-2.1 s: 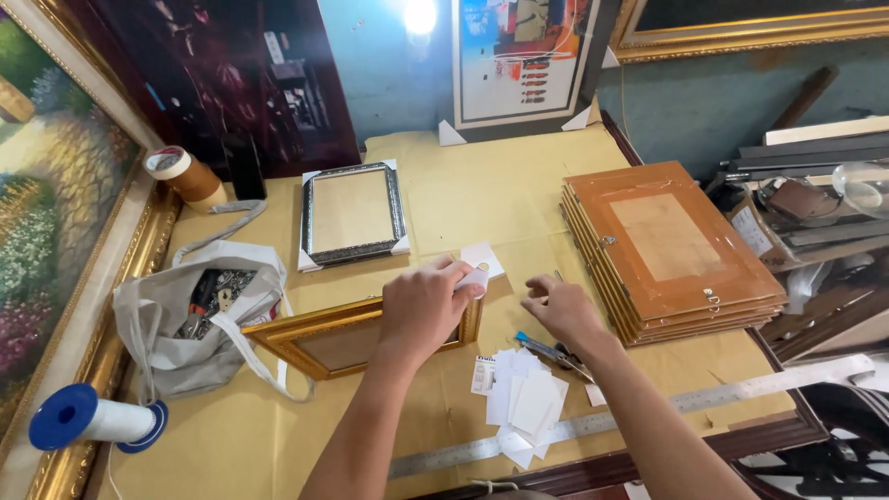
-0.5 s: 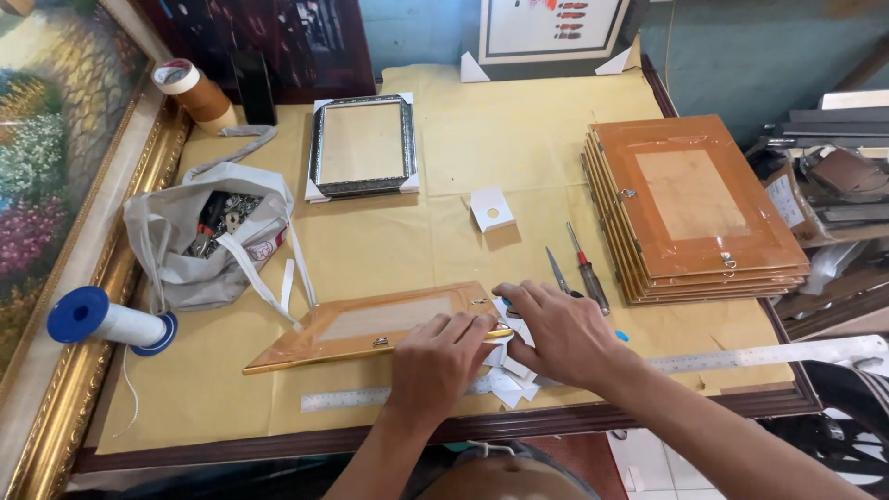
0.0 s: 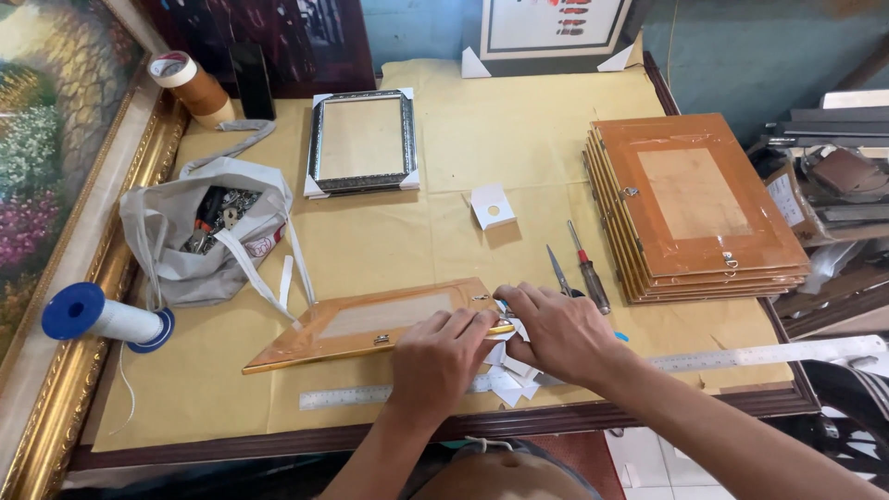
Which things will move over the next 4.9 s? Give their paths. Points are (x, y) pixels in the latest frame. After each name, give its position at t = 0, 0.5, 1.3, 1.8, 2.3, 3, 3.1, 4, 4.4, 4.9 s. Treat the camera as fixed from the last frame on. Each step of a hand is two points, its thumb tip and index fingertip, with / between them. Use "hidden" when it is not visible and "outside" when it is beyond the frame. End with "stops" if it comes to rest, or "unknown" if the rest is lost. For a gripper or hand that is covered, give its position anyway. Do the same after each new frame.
gold picture frame: (382, 325) (382, 322) (374, 324) (373, 324) (369, 324) (353, 281) (354, 275) (368, 267) (358, 291) (356, 315)
blue and metal stapler: (514, 311) (513, 312) (524, 299) (503, 314) (500, 318) (525, 267) (526, 263) (509, 252) (523, 260) (491, 309)
white paper corner piece: (503, 328) (502, 326) (497, 336) (496, 337) (492, 336) (483, 270) (484, 264) (481, 252) (486, 296) (488, 331)
left hand: (510, 340)/(493, 313) (507, 333)/(493, 313) (491, 344)/(490, 323) (489, 342)/(486, 322) (485, 343)/(481, 324) (479, 267)/(477, 269) (475, 259)/(477, 261) (478, 250)/(478, 237) (477, 303)/(480, 283) (476, 340)/(474, 322)
right hand: (510, 333)/(504, 295) (505, 328)/(506, 301) (513, 305)/(522, 305) (504, 341)/(480, 303) (496, 338)/(489, 318) (495, 276)/(497, 248) (498, 274)/(502, 240) (485, 259)/(485, 238) (512, 249)/(491, 262) (486, 344)/(462, 295)

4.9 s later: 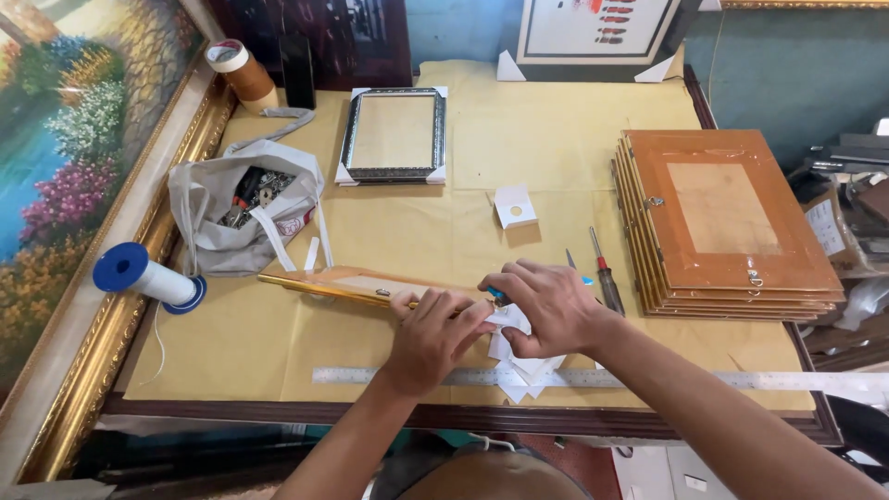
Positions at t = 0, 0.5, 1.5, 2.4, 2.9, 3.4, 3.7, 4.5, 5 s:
gold picture frame: (378, 290) (376, 290) (373, 274) (376, 265) (375, 263) (380, 235) (397, 228) (337, 199) (380, 218)
blue and metal stapler: (507, 294) (504, 302) (491, 285) (486, 278) (487, 276) (522, 226) (525, 213) (557, 253) (528, 293)
white paper corner piece: (503, 318) (500, 317) (489, 303) (487, 292) (487, 287) (484, 233) (492, 212) (435, 223) hidden
left hand: (490, 326)/(489, 308) (493, 325)/(486, 306) (486, 308)/(476, 293) (486, 298)/(482, 257) (489, 296)/(487, 255) (473, 220)/(460, 180) (313, 192)/(256, 184) (353, 173)/(344, 130) (427, 201)/(443, 178)
right hand: (500, 330)/(480, 281) (497, 328)/(482, 296) (489, 313)/(476, 277) (488, 304)/(473, 272) (492, 295)/(476, 273) (501, 221)/(492, 216) (512, 200)/(502, 203) (521, 236)/(548, 227) (512, 321)/(523, 298)

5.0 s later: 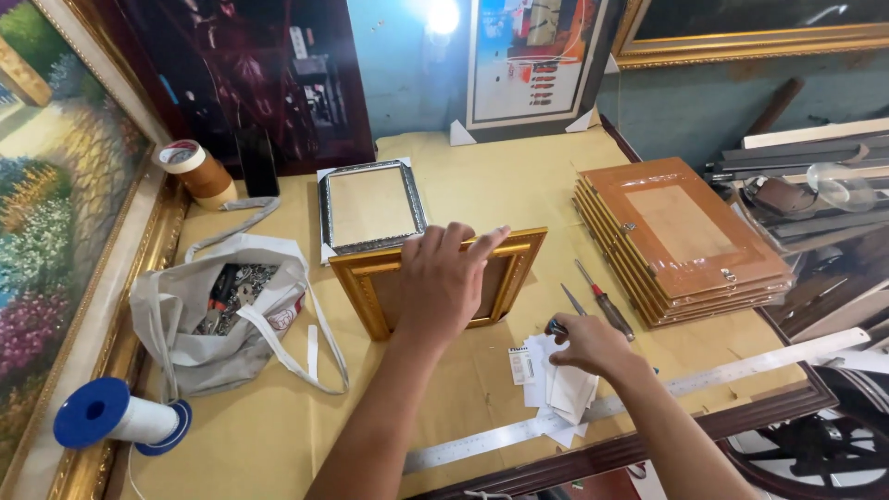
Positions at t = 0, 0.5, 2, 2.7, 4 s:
gold picture frame: (438, 285) (461, 273) (472, 268) (457, 261) (456, 254)
blue and metal stapler: (558, 331) (542, 344) (582, 232) (575, 224) (580, 233)
white paper corner piece: hidden hidden (558, 295) (541, 288) (541, 276)
white paper corner piece: hidden hidden (534, 225) (539, 206) (542, 202)
left hand: (479, 260)/(497, 236) (498, 249)/(514, 227) (547, 241)/(533, 208) (547, 212)/(531, 198) (544, 207)/(528, 201)
right hand: (552, 361)/(553, 337) (545, 376)/(537, 344) (553, 235)/(556, 230) (544, 224)/(550, 221) (542, 224)/(563, 201)

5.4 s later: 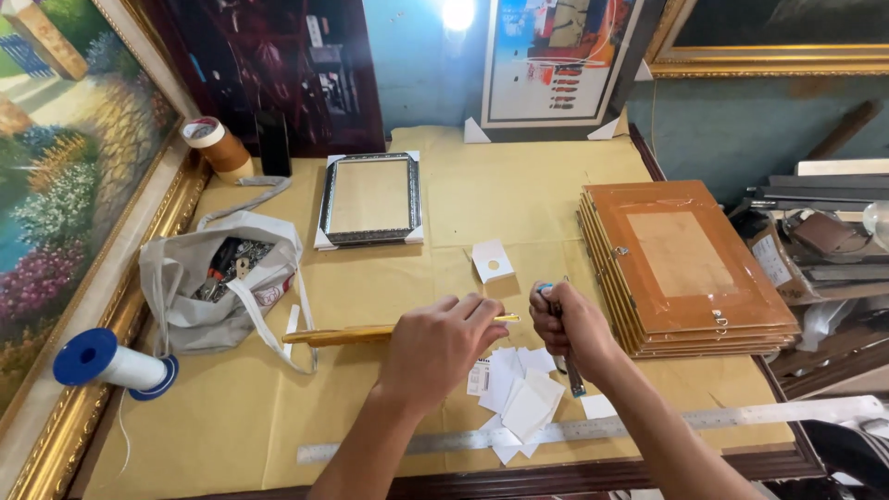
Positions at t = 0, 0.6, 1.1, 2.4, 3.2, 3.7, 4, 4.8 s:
gold picture frame: (393, 333) (403, 359) (406, 356) (408, 357) (408, 362) (406, 365) (406, 365) (401, 312)
blue and metal stapler: (558, 326) (518, 351) (518, 347) (525, 347) (529, 350) (510, 360) (513, 358) (550, 293)
white paper corner piece: (506, 318) (509, 378) (511, 374) (520, 366) (512, 386) (514, 387) (517, 384) (501, 296)
left hand: (500, 326)/(496, 313) (504, 386)/(496, 361) (513, 379)/(497, 359) (513, 369)/(514, 351) (502, 392)/(503, 375) (502, 395)/(501, 374) (505, 390)/(506, 369) (498, 291)/(491, 290)
right hand: (541, 291)/(543, 308) (520, 384)/(503, 337) (516, 376)/(506, 325) (521, 363)/(521, 340) (532, 364)/(522, 357) (521, 387)/(498, 349) (517, 383)/(506, 357) (514, 304)/(523, 283)

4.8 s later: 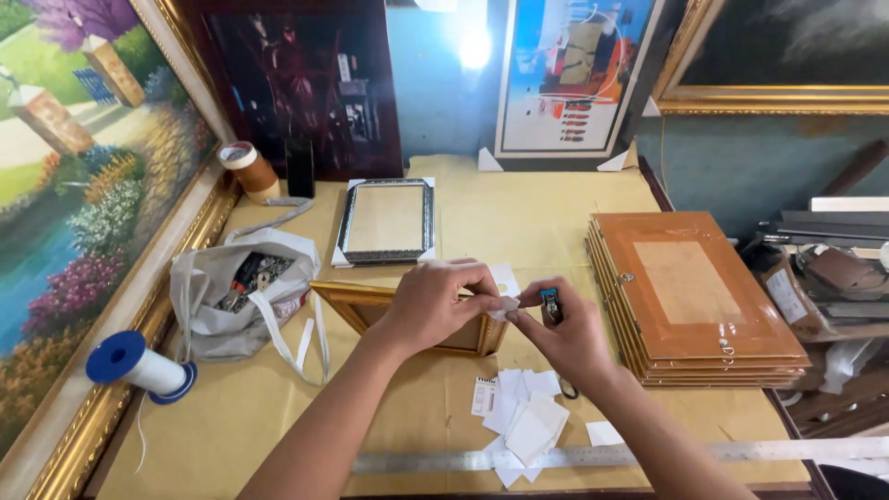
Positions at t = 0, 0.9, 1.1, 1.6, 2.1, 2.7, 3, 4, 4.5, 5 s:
gold picture frame: (410, 317) (416, 301) (416, 298) (416, 290) (414, 293) (401, 319) (397, 330) (399, 356) (395, 352) (393, 347)
blue and metal stapler: (551, 307) (528, 290) (524, 276) (521, 264) (527, 267) (550, 308) (530, 302) (505, 359) (509, 335) (491, 337)
white paper corner piece: (504, 307) (496, 273) (498, 270) (497, 261) (503, 262) (501, 318) (503, 338) (512, 373) (499, 367) (495, 364)
left hand: (501, 301)/(494, 300) (501, 266)/(494, 256) (503, 261)/(495, 252) (502, 256)/(492, 250) (494, 259)/(496, 255) (492, 319)/(498, 309) (495, 341)/(492, 333) (500, 374)/(491, 366) (496, 368)/(486, 360) (492, 370)/(475, 359)
right hand: (517, 317)/(526, 297) (510, 281)/(506, 260) (504, 274)/(506, 256) (502, 267)/(507, 252) (502, 272)/(509, 254) (547, 272)/(531, 294) (532, 308)/(525, 322) (502, 379)/(491, 349) (512, 334)/(488, 338) (495, 373)/(474, 326)

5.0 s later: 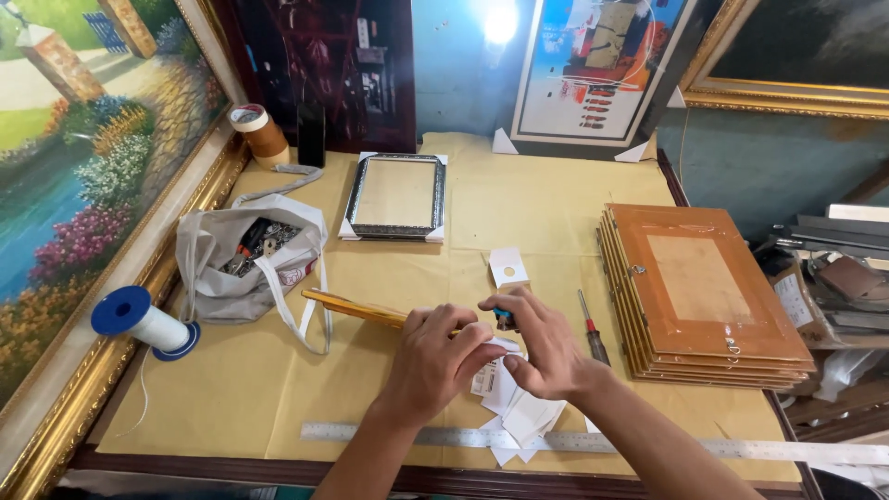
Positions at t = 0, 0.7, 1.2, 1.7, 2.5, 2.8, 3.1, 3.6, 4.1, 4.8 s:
gold picture frame: (403, 321) (403, 313) (404, 312) (403, 296) (408, 278) (386, 259) (367, 293) (368, 287) (370, 281) (395, 290)
blue and metal stapler: (504, 318) (499, 325) (496, 324) (521, 313) (530, 279) (542, 294) (529, 356) (509, 380) (513, 365) (547, 295)
white paper corner piece: hidden hidden hidden hidden hidden hidden (286, 328) (291, 321) (301, 317) hidden
white paper corner piece: (506, 346) (500, 339) (499, 337) (495, 318) (494, 269) (515, 277) hidden hidden hidden (480, 328)
left hand: (502, 351)/(485, 339) (504, 344)/(488, 318) (500, 339)/(493, 308) (494, 321)/(492, 279) (366, 284)/(347, 271) (377, 241)/(354, 224) (404, 286)/(405, 257) (409, 275)/(409, 249) (413, 269)/(413, 243) (456, 274)/(434, 252)
right hand: (506, 355)/(486, 306) (501, 344)/(485, 314) (503, 344)/(486, 318) (497, 320)/(494, 290) (504, 267)/(507, 259) (523, 280)/(525, 274) (509, 357)/(518, 346) (487, 401)/(500, 365) (493, 399)/(507, 367) (522, 288)/(514, 283)

